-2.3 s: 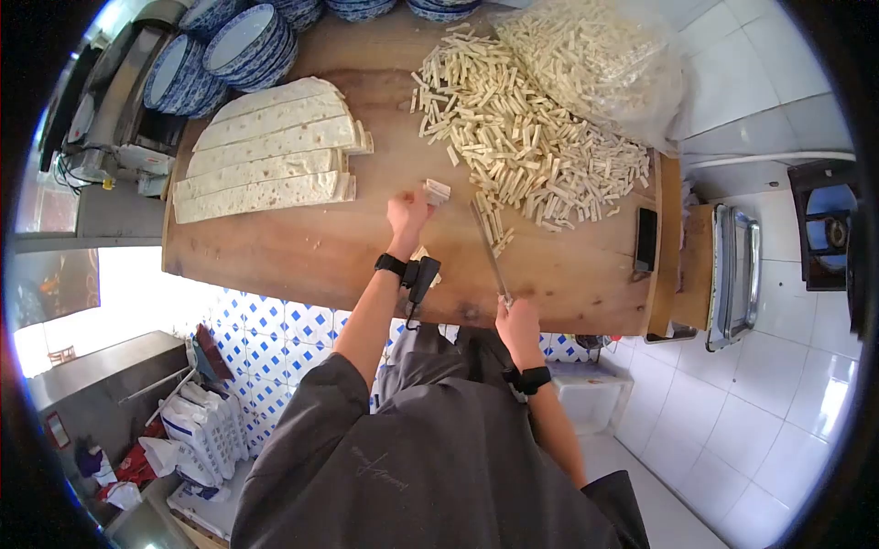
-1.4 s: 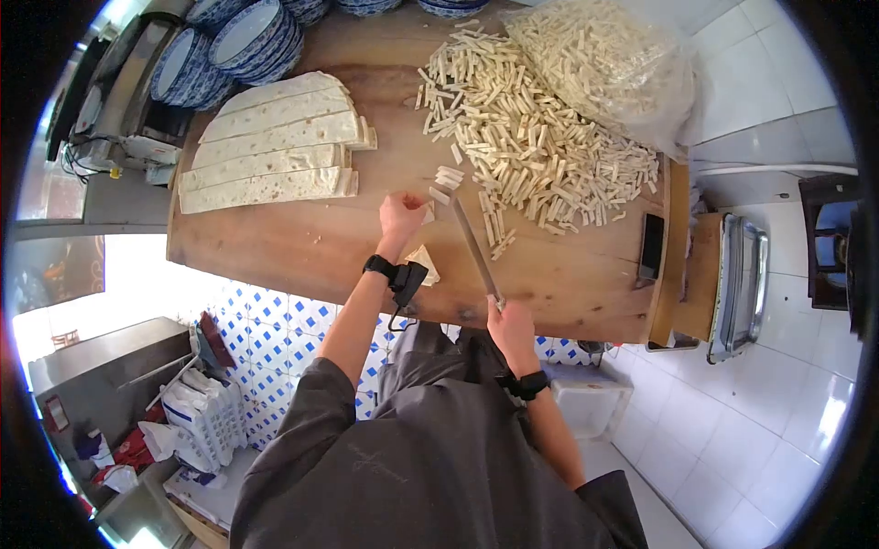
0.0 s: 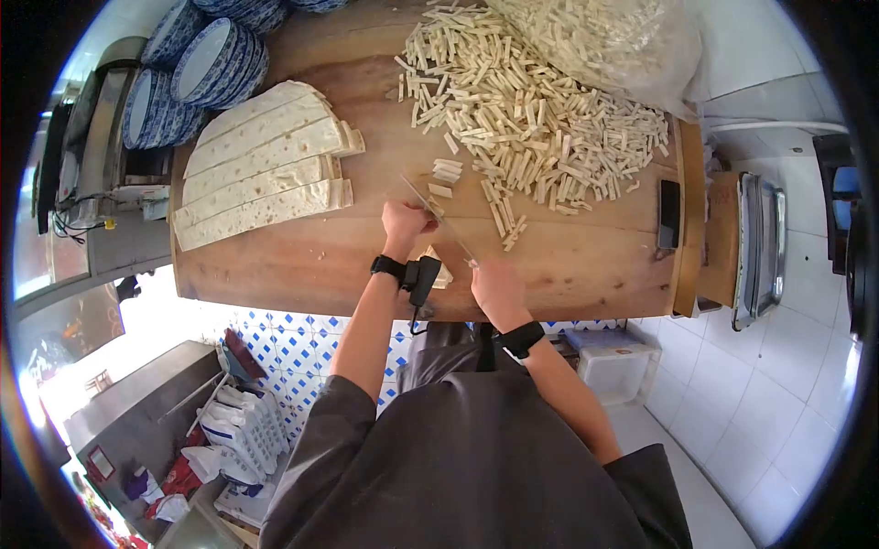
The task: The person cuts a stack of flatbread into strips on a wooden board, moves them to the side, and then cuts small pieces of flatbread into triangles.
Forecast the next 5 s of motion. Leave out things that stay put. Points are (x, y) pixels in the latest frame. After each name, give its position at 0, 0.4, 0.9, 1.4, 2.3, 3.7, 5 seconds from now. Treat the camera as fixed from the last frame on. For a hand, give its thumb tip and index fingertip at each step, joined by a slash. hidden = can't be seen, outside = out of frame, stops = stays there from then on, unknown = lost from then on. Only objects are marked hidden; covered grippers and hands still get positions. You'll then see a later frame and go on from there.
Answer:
large steel kitchen knife: (445, 228) (448, 217) (447, 239) (440, 223) (420, 196) (505, 248) (427, 187)
small flatbread piece: hidden hidden hidden hidden hidden (385, 188) (404, 207)
left hand: (431, 210)/(428, 212) (431, 213)/(428, 216) (428, 208)/(425, 216) (428, 204)/(428, 211) (428, 206)/(430, 211) (386, 203)/(379, 195) (410, 222)/(395, 208)
right hand: (473, 267)/(483, 276) (452, 238)/(466, 247) (464, 268)/(477, 271) (464, 260)/(479, 271) (454, 240)/(461, 241) (519, 301)/(532, 313) (447, 229)/(473, 243)

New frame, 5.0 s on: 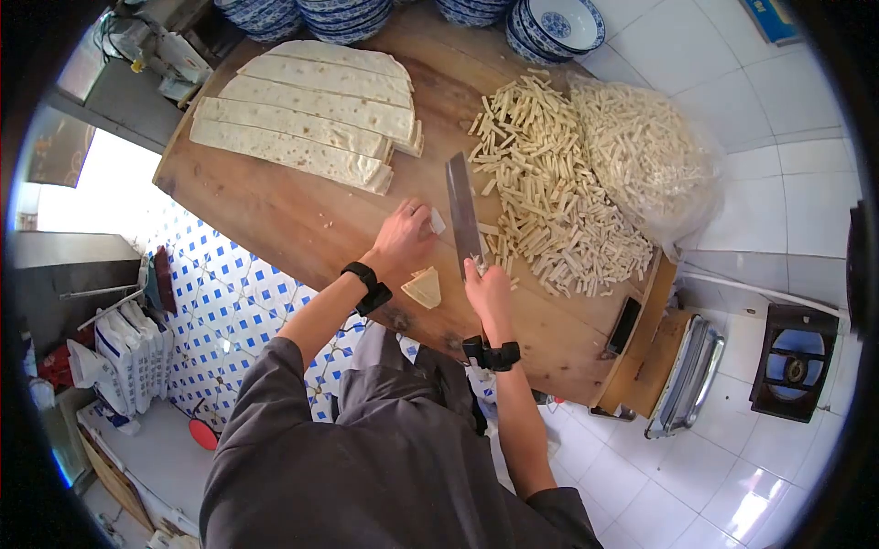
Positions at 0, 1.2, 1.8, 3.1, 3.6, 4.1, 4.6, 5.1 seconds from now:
large steel kitchen knife: (464, 217) (450, 227) (449, 251) (450, 225) (453, 197) (468, 272) (518, 335) (522, 326)
small flatbread piece: (435, 222) (434, 220) (433, 221) (452, 222) (456, 222) (454, 222) hidden hidden
left hand: (433, 238)/(427, 219) (430, 222)/(419, 222) (429, 221)/(421, 224) (450, 219)/(447, 223) (448, 222)/(443, 226) (449, 220)/(444, 224) (491, 229)/(500, 223) (477, 210)/(477, 203)
right hand: (465, 259)/(476, 282) (461, 270)/(469, 286) (456, 284)/(466, 292) (460, 280)/(459, 284) (456, 245)/(465, 253) (479, 319)/(484, 329) (513, 368)/(513, 383) (515, 367)/(512, 381)

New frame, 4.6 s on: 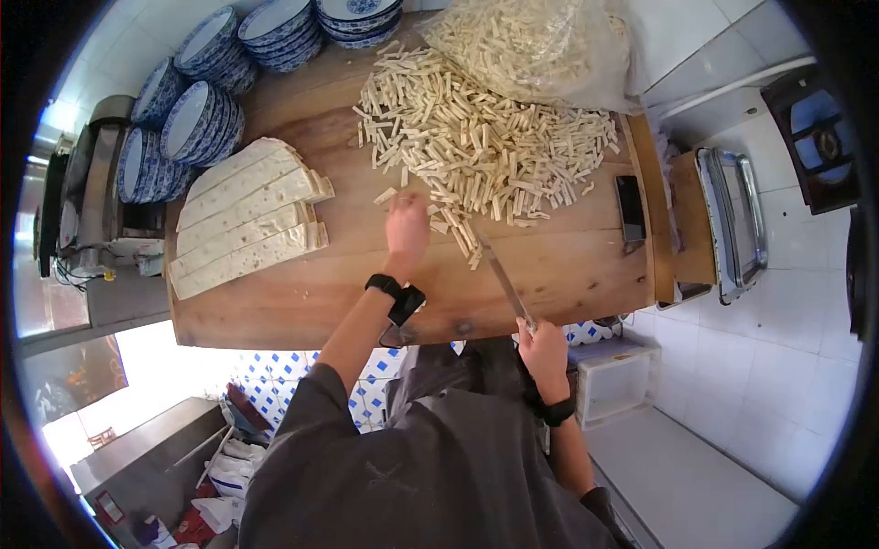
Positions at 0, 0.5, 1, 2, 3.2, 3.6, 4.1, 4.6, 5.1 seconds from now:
large steel kitchen knife: (507, 288) (503, 278) (420, 252) (391, 251) (393, 251) (399, 249) (378, 241) (450, 262) (524, 275)
small flatbread piece: hidden (384, 197) (382, 243) (386, 240) (385, 238) (381, 239) (381, 237) (388, 241) hidden
left hand: (422, 212)/(424, 202) (389, 209)/(386, 203) (377, 244)/(369, 243) (382, 237)/(385, 242) (384, 241)/(383, 244) (381, 241)/(381, 243) (381, 240)/(379, 241) (384, 242)/(386, 245) (402, 233)/(398, 225)
right hand: (519, 322)/(531, 335) (517, 321)/(527, 334) (450, 289)/(468, 296) (432, 284)/(444, 285) (424, 271)/(447, 275) (438, 275)/(452, 274) (419, 269)/(428, 262) (481, 288)/(501, 294) (545, 316)/(557, 328)

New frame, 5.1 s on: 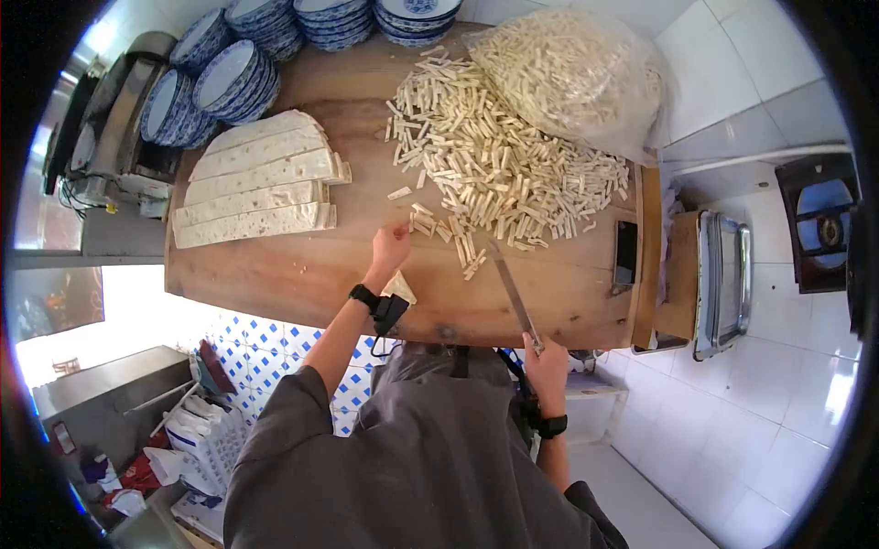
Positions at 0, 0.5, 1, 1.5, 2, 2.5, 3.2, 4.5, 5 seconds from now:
large steel kitchen knife: (514, 295) (573, 289) (581, 286) (576, 305) (492, 295) (474, 265) (435, 273) stops
triangular stack of flatbread: (400, 288) (400, 288) (400, 288) (400, 288) (400, 288) (404, 291) (411, 279) (418, 286) (418, 286)
tiny flatbread triangle: hidden hidden hidden hidden hidden hidden hidden (396, 289) (359, 216)
bunch of cut flatbread strips: (456, 239) (456, 239) (474, 194) (462, 148) hidden hidden hidden hidden hidden
left hand: (408, 231)/(405, 223) (500, 276)/(450, 256) (517, 235)/(472, 189) (491, 194)/(469, 138) (405, 268)/(374, 230) (419, 309)/(383, 272) (425, 300)/(383, 276) (397, 298)/(391, 281) (391, 261)/(365, 247)
right hand: (525, 336)/(535, 350) (572, 330)/(572, 341) (585, 324)/(584, 339) (577, 343)/(575, 353) (522, 320)/(539, 326) (501, 300)/(515, 309) (462, 302)/(480, 309) stops

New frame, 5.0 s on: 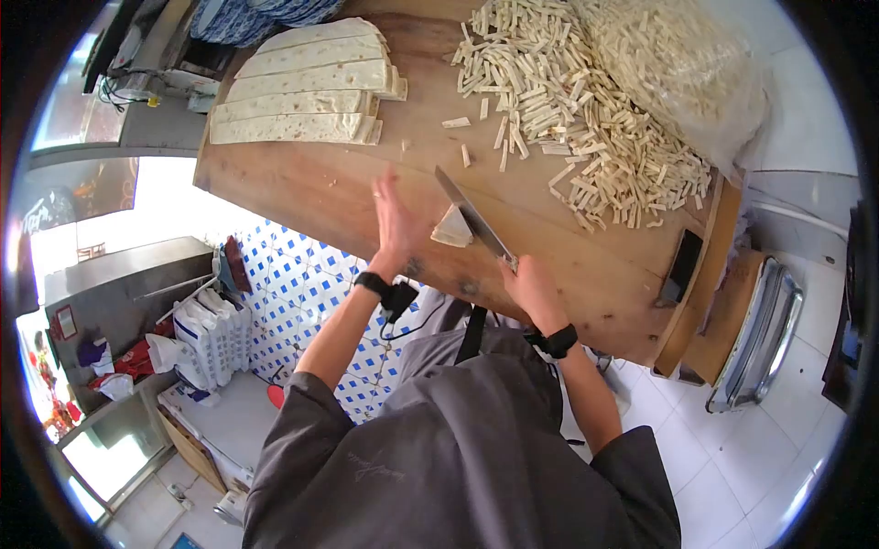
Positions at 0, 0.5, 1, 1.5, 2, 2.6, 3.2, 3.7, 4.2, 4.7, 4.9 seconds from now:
large steel kitchen knife: (477, 221) (483, 217) (482, 228) (469, 228) (479, 227) (485, 217) (475, 231) (476, 229) (464, 237) stops
left hand: (427, 194)/(401, 171) (445, 235)/(448, 213) (456, 242)/(442, 213) (447, 231)/(433, 223) (442, 217)/(426, 224) (436, 221)/(426, 235) (443, 220)/(433, 236) (446, 218)/(430, 229) (449, 216)/(429, 231) (446, 221)/(436, 231) (450, 225)/(456, 222)
right hand: (499, 263)/(517, 276) (500, 261)/(516, 274) (501, 264)/(515, 271) (498, 272)/(508, 277) (507, 266)/(516, 271) (509, 259)/(521, 268) (492, 266)/(504, 269) (495, 268)/(505, 270) (501, 288)/(505, 275) (509, 296)/(514, 296) (517, 297)/(520, 300)

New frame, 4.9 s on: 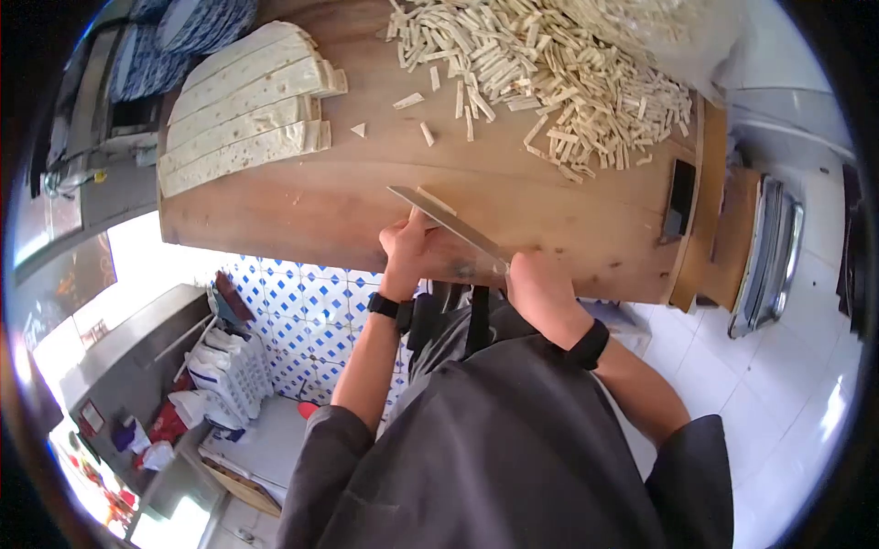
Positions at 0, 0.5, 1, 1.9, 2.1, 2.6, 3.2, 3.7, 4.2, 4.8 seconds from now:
large steel kitchen knife: (455, 226) (445, 218) (439, 208) (414, 191) (482, 228) (461, 222) (451, 228) (448, 226) (436, 215) (429, 212)
right hand: (518, 275)/(523, 276) (509, 271)/(513, 268) (499, 251)/(502, 249) (472, 231)/(471, 232) (530, 261)/(536, 263) (520, 272)/(524, 276) (519, 276)/(521, 276) (517, 269)/(517, 271) (504, 267)/(507, 264) (491, 254)/(493, 252)

